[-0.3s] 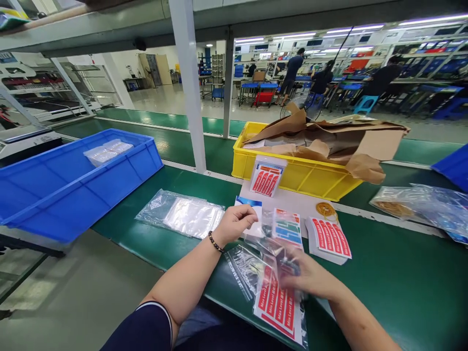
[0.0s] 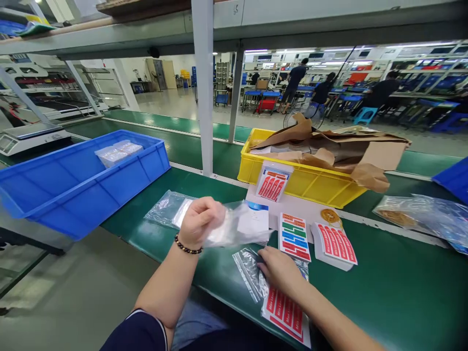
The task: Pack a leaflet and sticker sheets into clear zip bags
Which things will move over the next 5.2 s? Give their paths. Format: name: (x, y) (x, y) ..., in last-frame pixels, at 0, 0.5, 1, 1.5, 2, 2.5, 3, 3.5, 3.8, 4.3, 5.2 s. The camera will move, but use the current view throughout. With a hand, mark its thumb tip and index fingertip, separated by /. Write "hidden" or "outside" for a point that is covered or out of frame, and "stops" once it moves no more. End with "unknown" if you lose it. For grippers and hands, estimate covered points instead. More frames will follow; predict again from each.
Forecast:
clear zip bag: (251, 272) (233, 329) (268, 317) (288, 310) (305, 304) (320, 299) (321, 308) (326, 304) (329, 302) (335, 298) (332, 301)
clear zip bag: (235, 224) (210, 223) stops
white and blue leaflet: (254, 220) (254, 220) (254, 221) (289, 290) (305, 290) hidden hidden hidden hidden (304, 244) (306, 247)
multicolour sticker sheet: (294, 237) (294, 237) (294, 237) (297, 237) (298, 233) (296, 271) (295, 269) (284, 269) (286, 260) (296, 265) (299, 267)
red sticker sheet: (336, 244) (336, 244) (336, 244) (336, 244) (336, 244) (336, 244) (338, 243) (298, 246) (294, 252) (299, 270) (303, 272)
left hand: (215, 210)/(213, 219) (253, 332)/(254, 330) (266, 264)/(278, 295) (289, 285)/(301, 282) (304, 283)/(308, 282) (291, 245)/(302, 257) (295, 249)/(299, 254) (283, 230)/(302, 242) (291, 239)/(300, 245) (303, 257)/(306, 256) (307, 263)/(307, 263)
right hand: (262, 263)/(259, 261) (243, 223)/(244, 211) (266, 238)/(262, 235) (313, 227)/(306, 223) (319, 215)/(319, 219) (332, 245)/(328, 245) (346, 257)/(337, 251) (310, 268)/(296, 258) (305, 275)/(289, 268) (324, 250)/(319, 244) (320, 250)/(322, 246)

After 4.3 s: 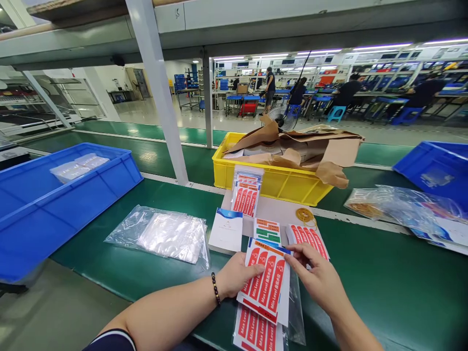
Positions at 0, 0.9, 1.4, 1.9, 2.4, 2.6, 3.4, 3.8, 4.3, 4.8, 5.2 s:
clear zip bag: (294, 312) (292, 316) (264, 322) (261, 312) (258, 294) (257, 305) (264, 300) (268, 298) (267, 301) stops
white and blue leaflet: (274, 249) (275, 252) (332, 243) (312, 245) hidden hidden hidden hidden hidden hidden hidden
multicolour sticker sheet: (266, 273) (269, 275) (307, 233) (287, 244) (280, 254) (278, 258) (266, 276) stops
red sticker sheet: (266, 280) (269, 283) (308, 236) (285, 250) (257, 294) (255, 309) (264, 305) (267, 306) (266, 306) (263, 306) (262, 305)
left hand: (266, 266)/(272, 264) (270, 274)/(274, 270) (250, 278)/(253, 284) (263, 271)/(265, 275) (261, 260)/(262, 261) (262, 259)/(262, 255) (258, 253)/(254, 258) (260, 251)/(254, 259) (261, 255)/(254, 260) (261, 256)/(256, 260) (259, 252)/(255, 259)
right hand: (289, 255)/(286, 249) (284, 256)/(287, 250) (327, 236)/(330, 233) (301, 241)/(303, 235) (274, 264)/(267, 259) (270, 274)/(261, 274) (276, 261)/(276, 267) (281, 262)/(286, 275) (280, 263)/(288, 277) (279, 267)/(284, 281) (275, 263)/(281, 279)

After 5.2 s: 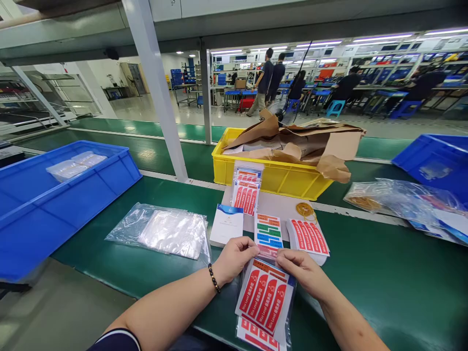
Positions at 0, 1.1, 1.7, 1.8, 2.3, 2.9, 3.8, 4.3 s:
clear zip bag: (266, 292) (268, 296) (264, 286) (264, 286) (265, 289) (264, 291) (265, 298) (268, 305)
red sticker sheet: (264, 298) (267, 302) (262, 292) (262, 292) (264, 295) (263, 298) (266, 304) (266, 310)
left hand: (261, 247)/(257, 254) (263, 250)/(258, 255) (259, 246)/(255, 251) (260, 247)/(255, 252) (261, 251)/(260, 253) (260, 253)/(260, 256) (261, 253)/(262, 245) (202, 219)/(209, 222)
right hand: (277, 257)/(283, 272) (280, 259)/(286, 275) (285, 257)/(292, 272) (284, 257)/(290, 272) (280, 257)/(279, 268) (277, 259)/(275, 264) (273, 257)/(271, 257) (281, 246)/(281, 243)

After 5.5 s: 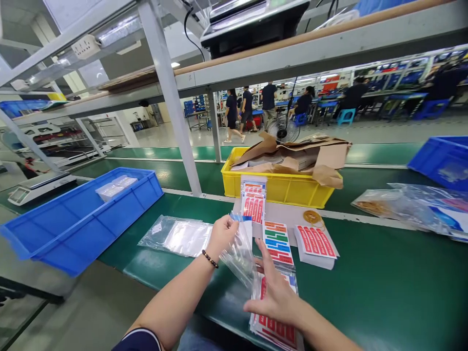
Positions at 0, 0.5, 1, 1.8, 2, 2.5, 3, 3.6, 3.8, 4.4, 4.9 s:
clear zip bag: (240, 255) (240, 267) (235, 285) (231, 278) (230, 274) (236, 273) (230, 299) (228, 301) (236, 309) (272, 299) (300, 291)
white and blue leaflet: (241, 232) (241, 232) (241, 232) (241, 232) (241, 232) (241, 232) (241, 232) (235, 242) (238, 271) (287, 302) hidden
multicolour sticker sheet: (278, 243) (278, 243) (278, 243) (278, 243) (278, 243) (278, 243) (278, 243) (278, 243) (278, 243) (277, 242) (278, 273)
left hand: (240, 221)/(232, 230) (231, 244)/(226, 252) (230, 263)/(232, 276) (249, 275)/(244, 290) (248, 275)/(243, 289) (243, 265)/(238, 281) (228, 279)/(226, 281) (216, 248)/(231, 265) (228, 260)/(239, 260) (279, 280)/(283, 286) (264, 246)/(278, 256)
right hand: (247, 302)/(260, 244) (262, 258)/(253, 254) (254, 281)/(239, 261) (252, 279)/(254, 290) (251, 281)/(257, 292) (250, 281)/(247, 267) (248, 284)/(255, 292) (239, 257)/(233, 256) (250, 257)/(244, 251) (282, 224)/(283, 226) (292, 237)/(292, 243)

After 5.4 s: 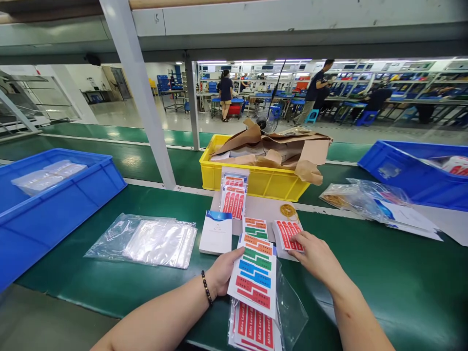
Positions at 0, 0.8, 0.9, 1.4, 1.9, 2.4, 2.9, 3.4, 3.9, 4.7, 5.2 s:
clear zip bag: (289, 310) (287, 303) (279, 306) (282, 303) (284, 300) (260, 298) (257, 302) (256, 306) (244, 302) (254, 292) (253, 287)
white and blue leaflet: hidden hidden hidden hidden hidden (303, 238) (293, 241) (285, 246) hidden hidden hidden
multicolour sticker sheet: (255, 274) (252, 269) (250, 271) (249, 259) (255, 267) (279, 235) (271, 246) (267, 257) (262, 261) (254, 267) (254, 262)
red sticker sheet: (290, 235) (285, 231) (258, 246) (246, 258) (254, 269) (279, 237) (270, 249) (266, 260) (243, 304) (253, 298) (253, 291)
left hand: (245, 248)/(257, 256) (244, 246)/(256, 252) (242, 243)/(254, 248) (245, 248)/(253, 249) (252, 259)/(260, 258) (251, 268)/(254, 270) (252, 269)/(254, 270) (253, 274)/(256, 277) (250, 259)/(252, 261) (248, 255)/(245, 258) (245, 248)/(241, 252)
right hand: (291, 248)/(291, 245) (292, 245)/(284, 236) (275, 260)/(265, 252) (256, 276)/(248, 269) (265, 250)/(267, 255) (290, 234)/(292, 231) (283, 240)/(281, 235) (277, 246)/(274, 242) (262, 271)/(256, 274) (261, 258)/(264, 264) (266, 255)/(268, 262)

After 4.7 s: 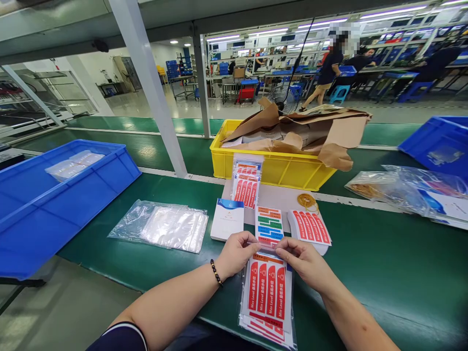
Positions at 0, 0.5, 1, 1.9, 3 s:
clear zip bag: (268, 283) (267, 279) (267, 280) (265, 287) (268, 301)
multicolour sticker sheet: (268, 258) (268, 253) (268, 254) (267, 259) (267, 270)
red sticker sheet: (267, 289) (266, 282) (266, 284) (263, 289) (268, 306)
left hand: (262, 246)/(258, 248) (258, 238)/(254, 242) (256, 239)/(255, 243) (260, 245)/(260, 248) (234, 228)/(237, 236)
right hand: (276, 249)/(279, 255) (281, 246)/(283, 253) (281, 246)/(282, 251) (274, 250)/(278, 257) (283, 237)/(283, 236)

